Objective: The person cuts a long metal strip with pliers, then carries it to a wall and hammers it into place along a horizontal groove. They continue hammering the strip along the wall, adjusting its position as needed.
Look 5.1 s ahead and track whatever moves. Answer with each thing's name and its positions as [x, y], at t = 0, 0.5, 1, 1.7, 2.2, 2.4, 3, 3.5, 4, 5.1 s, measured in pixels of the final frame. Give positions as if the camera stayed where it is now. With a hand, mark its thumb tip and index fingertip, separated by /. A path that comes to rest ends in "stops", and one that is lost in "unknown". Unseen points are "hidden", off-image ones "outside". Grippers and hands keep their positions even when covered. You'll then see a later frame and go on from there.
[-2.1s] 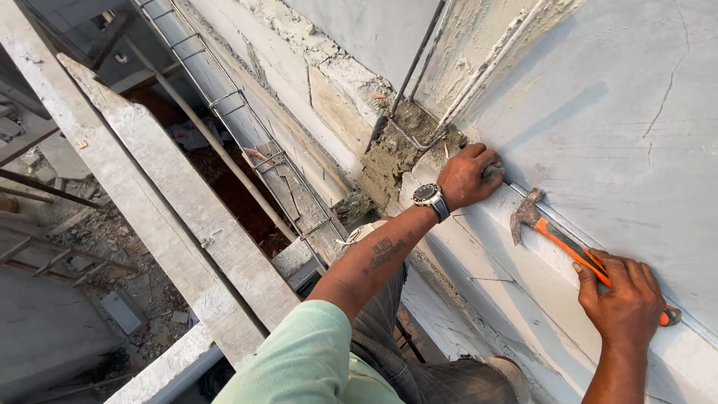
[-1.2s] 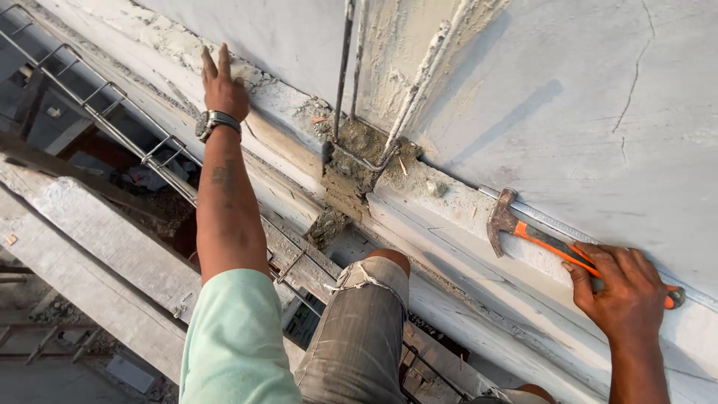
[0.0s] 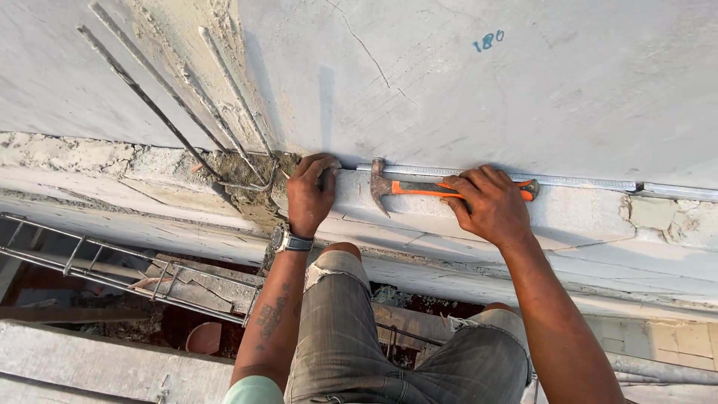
orange-handled claw hammer: [440, 190] [440, 189] [442, 189] [419, 173] [393, 182] [393, 181] [439, 184] stops
small pale stone: [334, 166] [349, 165] stops
small dark stone: hidden hidden hidden hidden hidden hidden hidden hidden [264, 212] [313, 181]
left hand: [334, 168]/[333, 158] [345, 170]/[346, 161] [347, 168]/[343, 158] [333, 169]/[332, 153] [334, 169]/[326, 152] [335, 166]/[329, 152] [337, 178]/[333, 169] [312, 212]/[323, 193] [275, 208]/[263, 201] [320, 189]/[305, 176]
right hand: [447, 201]/[449, 181] [446, 201]/[449, 181] [447, 199]/[449, 182] [436, 190]/[443, 180] [404, 197]/[418, 195] [405, 198]/[419, 197] [449, 190]/[456, 184] [448, 191]/[452, 183] stops

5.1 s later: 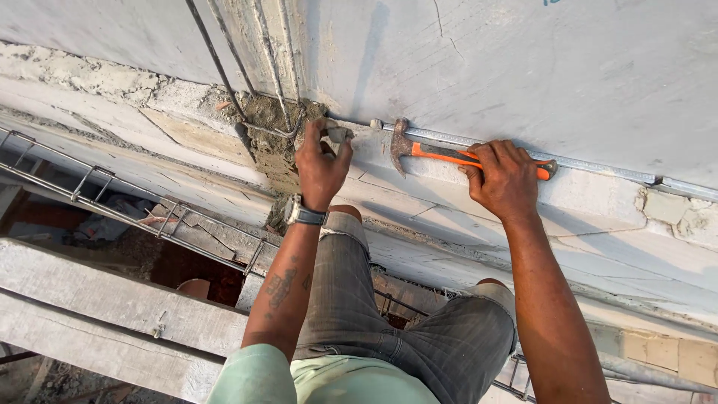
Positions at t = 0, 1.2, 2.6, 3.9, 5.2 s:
orange-handled claw hammer: [460, 157] [461, 160] [459, 159] [404, 146] [448, 160]
small dark stone: [339, 135] [365, 122] stops
left hand: [344, 144]/[332, 128] [351, 118]/[348, 115] [345, 117]/[344, 110] [339, 128]/[343, 120] [296, 144]/[297, 133]
right hand: [466, 165]/[475, 152] [466, 168]/[475, 155] [465, 168]/[475, 155] [403, 155]/[417, 151] [452, 164]/[460, 156]

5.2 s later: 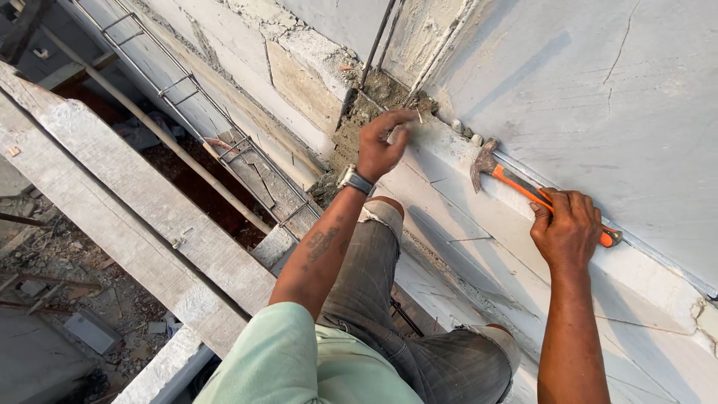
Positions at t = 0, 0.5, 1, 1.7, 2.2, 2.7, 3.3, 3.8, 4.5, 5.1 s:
left hand: [400, 125]/[407, 116] [371, 121]/[361, 110] [365, 121]/[358, 111] [443, 120]/[443, 116] [413, 139]/[414, 130] [366, 126]/[366, 112] [365, 130]/[362, 119] [359, 123]/[344, 113] [360, 110]/[351, 105] [429, 123]/[431, 108]

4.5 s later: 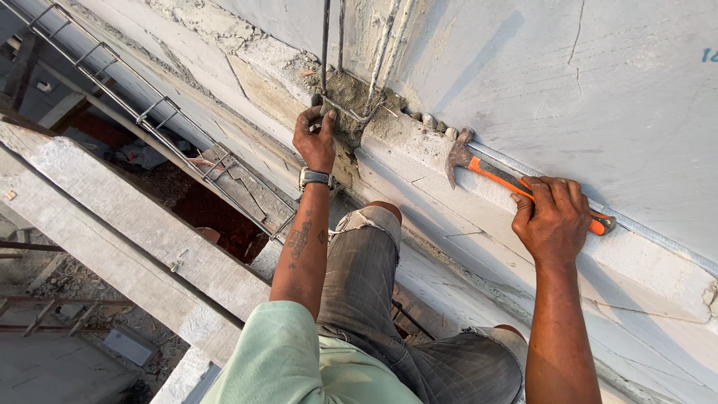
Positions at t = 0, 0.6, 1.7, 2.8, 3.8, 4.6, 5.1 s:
left hand: [330, 114]/[320, 111] [395, 122]/[394, 107] [338, 144]/[330, 131] [355, 143]/[343, 146] [355, 147]/[349, 143] [394, 115]/[404, 109] [342, 173]/[341, 167]

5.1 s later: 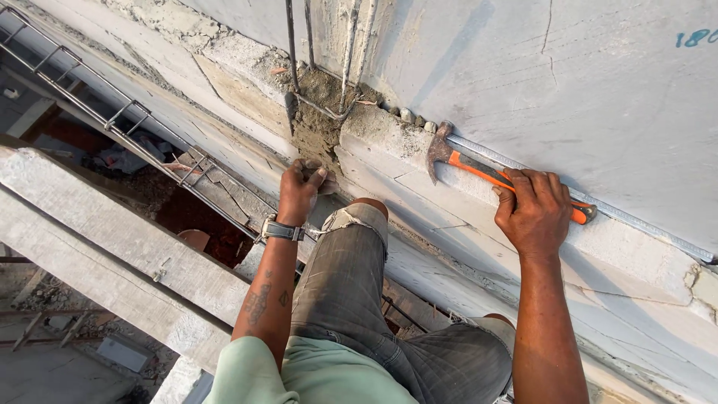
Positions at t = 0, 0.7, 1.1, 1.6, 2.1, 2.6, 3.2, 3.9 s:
mortar-covered stone: [310, 169] [321, 149] [325, 153] [324, 153] [370, 105] hidden hidden hidden
left hand: [323, 170]/[322, 164] [336, 141]/[328, 136] [334, 145]/[326, 143] [339, 146]/[328, 140] [378, 111]/[371, 102] [385, 108]/[381, 97] [383, 106]/[386, 96] [390, 112]/[396, 109]

